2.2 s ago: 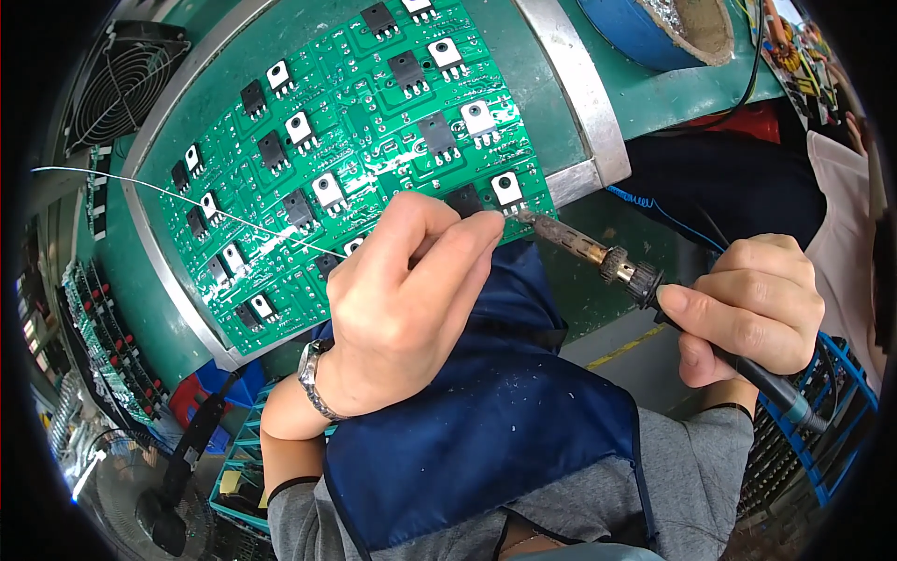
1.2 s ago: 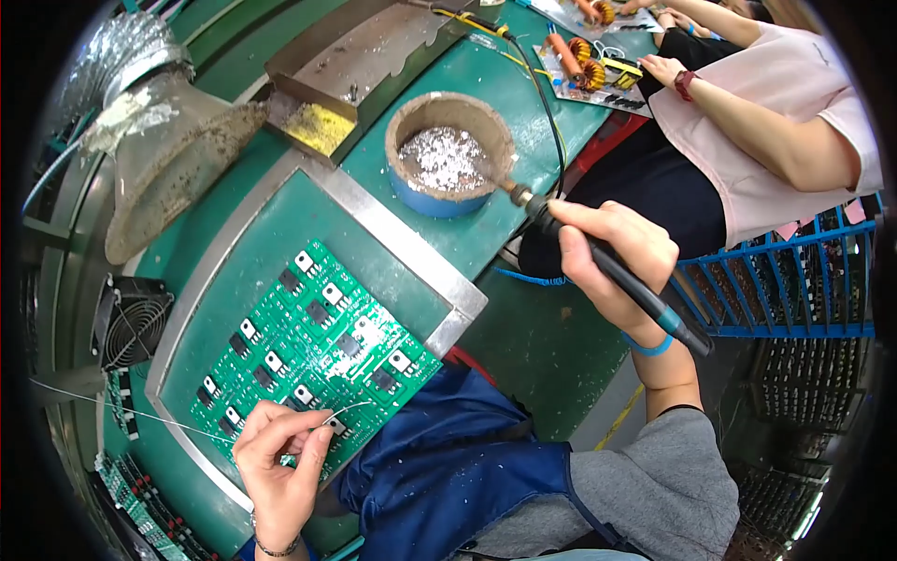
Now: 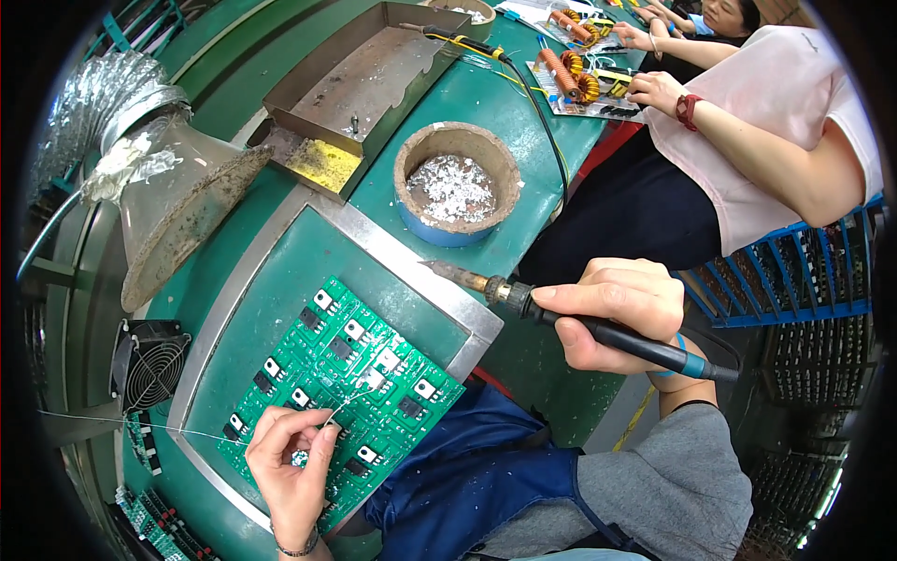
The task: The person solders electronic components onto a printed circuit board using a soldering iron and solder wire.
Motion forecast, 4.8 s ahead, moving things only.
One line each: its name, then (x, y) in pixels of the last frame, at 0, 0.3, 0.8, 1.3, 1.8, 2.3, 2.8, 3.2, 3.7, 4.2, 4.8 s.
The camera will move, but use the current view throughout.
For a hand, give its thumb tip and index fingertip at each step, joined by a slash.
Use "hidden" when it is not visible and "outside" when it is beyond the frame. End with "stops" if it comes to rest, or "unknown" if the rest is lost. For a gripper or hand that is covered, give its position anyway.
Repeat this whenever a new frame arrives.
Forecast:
black-handled soldering iron: (549, 310) (542, 329) (546, 350) (551, 342) (584, 276) (568, 286) (483, 389) (472, 389) (471, 389) (470, 388) (495, 375)
thin silver solder wire: (199, 433) (198, 433) (188, 439) (190, 436) (199, 435) (223, 444) (252, 444) (256, 441) (259, 441) (263, 439) (269, 433)
left hand: (334, 428)/(324, 415) (328, 428)/(320, 417) (320, 431)/(311, 430) (326, 429)/(315, 427) (331, 429)/(320, 423) (331, 421)/(323, 410) (358, 418)/(350, 413) (364, 417)/(354, 411) (364, 417)/(355, 410) (373, 411)/(367, 404) (367, 408)/(365, 393)
right hand: (554, 317)/(545, 291) (535, 327)/(527, 309) (531, 347)/(531, 332) (544, 337)/(532, 320) (569, 264)/(570, 244) (605, 302)/(595, 252) (506, 413)/(488, 388) (496, 416)/(476, 389) (498, 422)/(480, 393) (496, 419)/(478, 393) (519, 400)/(505, 372)

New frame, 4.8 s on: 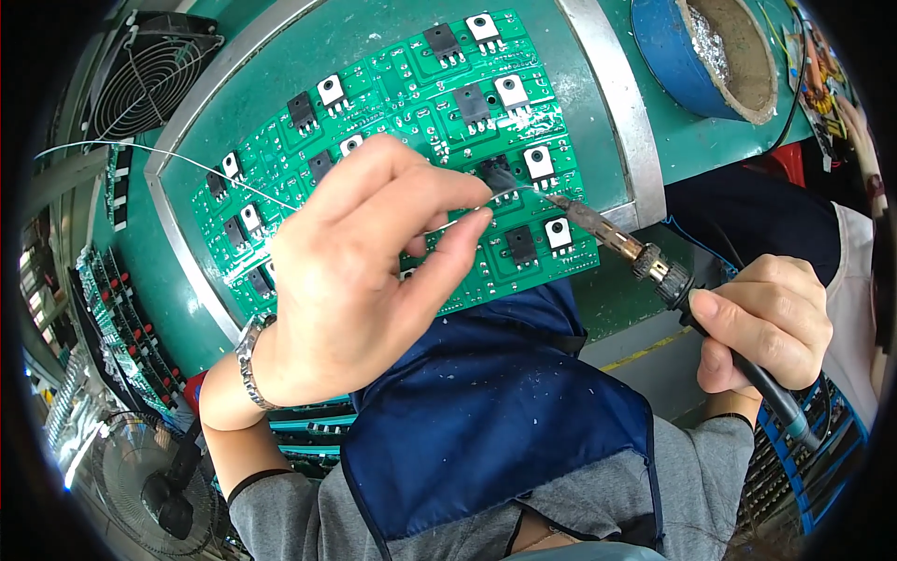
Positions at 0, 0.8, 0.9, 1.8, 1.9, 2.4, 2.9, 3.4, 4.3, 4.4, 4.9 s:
black-handled soldering iron: (681, 292) (676, 274) (675, 275) (677, 273) (677, 273) (696, 244) (643, 206) (640, 202) (683, 205) (680, 203) (675, 195)
thin silver solder wire: (269, 198) (286, 193) (286, 193) (288, 185) (287, 185) (227, 170) (236, 169) (244, 163) (263, 147) (264, 146) (272, 140)
left hand: (456, 218)/(474, 194) (485, 217)/(505, 197) (484, 217)/(504, 197) (495, 214)/(515, 194) (494, 214)/(515, 191) (413, 161)/(423, 137) (421, 161)/(437, 137) (432, 157)/(448, 135) (460, 145)/(483, 117) (465, 144)/(488, 116) (477, 145)/(496, 120)
right hand: (690, 347)/(697, 299) (686, 341)/(689, 285) (686, 341)/(689, 283) (683, 325)/(690, 280) (685, 323)/(690, 280) (715, 322)/(718, 249) (667, 255)/(666, 202) (653, 247)/(657, 197) (704, 238)/(701, 201) (699, 236)/(698, 199) (700, 238)/(694, 192)

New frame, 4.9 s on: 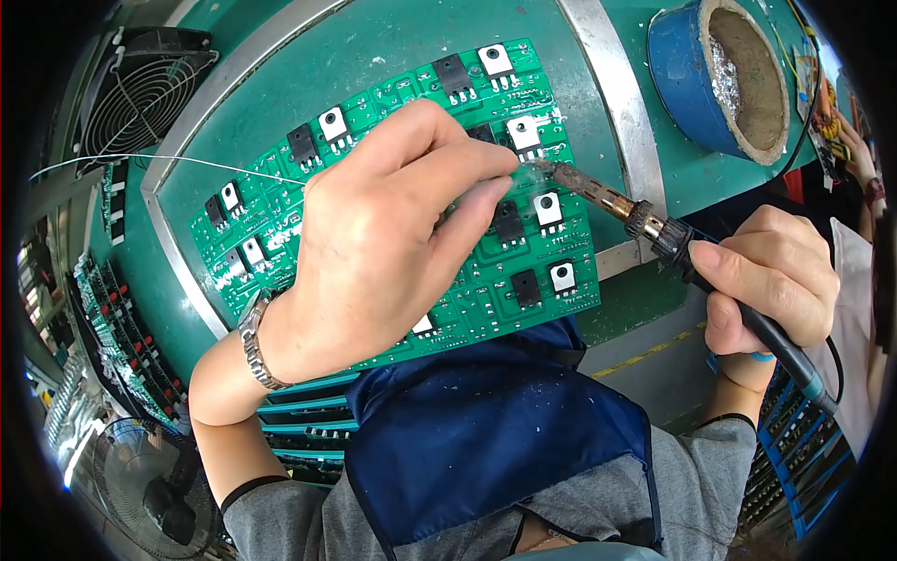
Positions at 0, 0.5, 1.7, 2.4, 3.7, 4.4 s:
black-handled soldering iron: (680, 248) (680, 248) (800, 232) (625, 210) (797, 249) (635, 355)
thin silver solder wire: (273, 178) (274, 175) (222, 357) (144, 370) (179, 248) (215, 238)
green circuit board panel with transistors: (395, 206) (395, 206) (395, 206) (381, 229) (349, 293) (349, 293)
left hand: (484, 185)/(505, 161) (484, 186)/(505, 159) (446, 412)/(457, 398) (274, 354)/(272, 355) (330, 255)/(335, 230) (383, 257)/(388, 240)
right hand: (699, 291)/(699, 246) (702, 301)/(700, 245) (804, 231)/(809, 207) (628, 213)/(626, 145) (814, 281)/(817, 246) (632, 419)/(657, 369)

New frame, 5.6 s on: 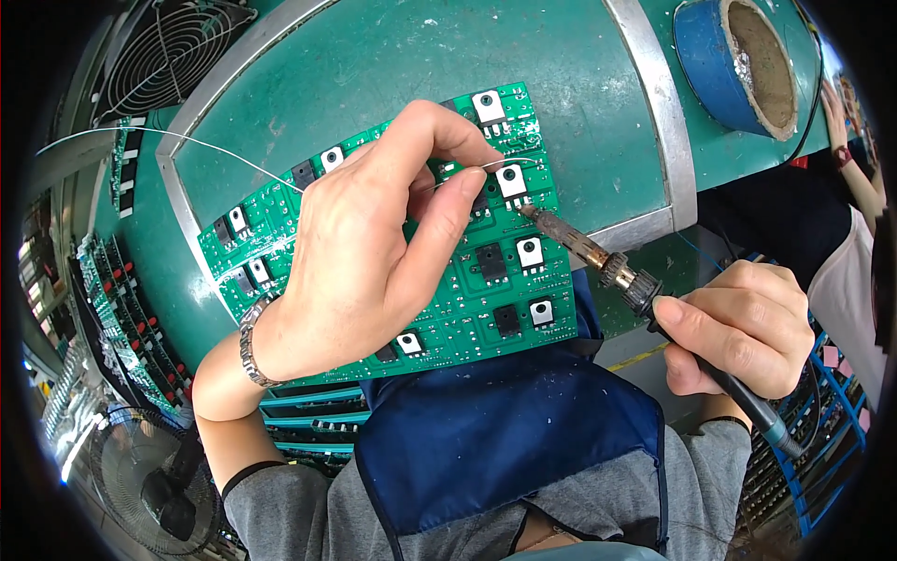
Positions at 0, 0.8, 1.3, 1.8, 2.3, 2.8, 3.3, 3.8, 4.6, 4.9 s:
black-handled soldering iron: (648, 299) (683, 315) (686, 278) (612, 230) (602, 230) (603, 230) (605, 231) (653, 241) (648, 225) (643, 222)
thin silver solder wire: (278, 178) (278, 178) (213, 184) (230, 182) (232, 182) (228, 164) (237, 144) (238, 145) (244, 156) (247, 154)
left hand: (457, 177)/(466, 154) (461, 174)/(471, 155) (381, 174)/(394, 153) (401, 164)/(408, 148) (404, 165)/(413, 148) (391, 136)/(398, 118) (398, 123)/(406, 102) (399, 119)/(404, 101) (439, 149)/(457, 126) (444, 148)/(462, 129)
right hand: (652, 352)/(663, 309) (685, 382)/(702, 324) (690, 345)/(709, 284) (627, 289)/(639, 225) (616, 292)/(627, 232) (621, 283)/(628, 227) (624, 286)/(629, 230) (662, 289)/(674, 234) (663, 265)/(668, 218) (660, 283)/(669, 221)

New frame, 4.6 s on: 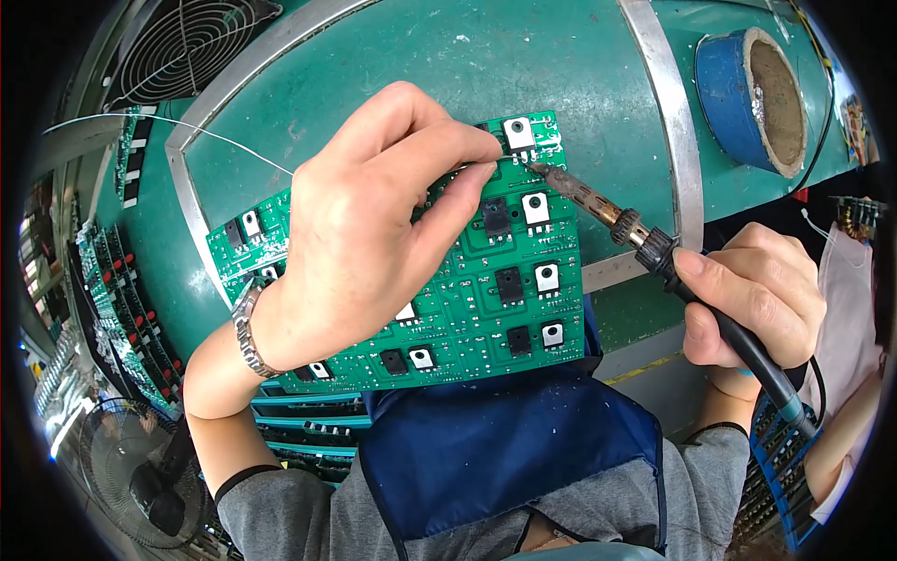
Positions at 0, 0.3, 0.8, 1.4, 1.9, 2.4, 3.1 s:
black-handled soldering iron: (663, 259) (659, 256) (658, 258) (658, 257) (660, 258) (680, 277) (807, 247)
thin silver solder wire: (266, 160) (270, 159) (272, 156) (274, 155) (277, 132) (271, 131) (146, 372)
left hand: (466, 169)/(487, 149) (471, 169)/(492, 152) (479, 174)/(501, 155) (480, 174)/(506, 155) (474, 116)/(484, 98) (466, 112)/(476, 98) (207, 322)/(196, 312)
right hand: (673, 297)/(683, 255) (671, 314)/(682, 256) (664, 317)/(679, 260) (668, 312)/(680, 259) (668, 313)/(682, 259) (686, 323)/(704, 274) (814, 236)/(816, 214)

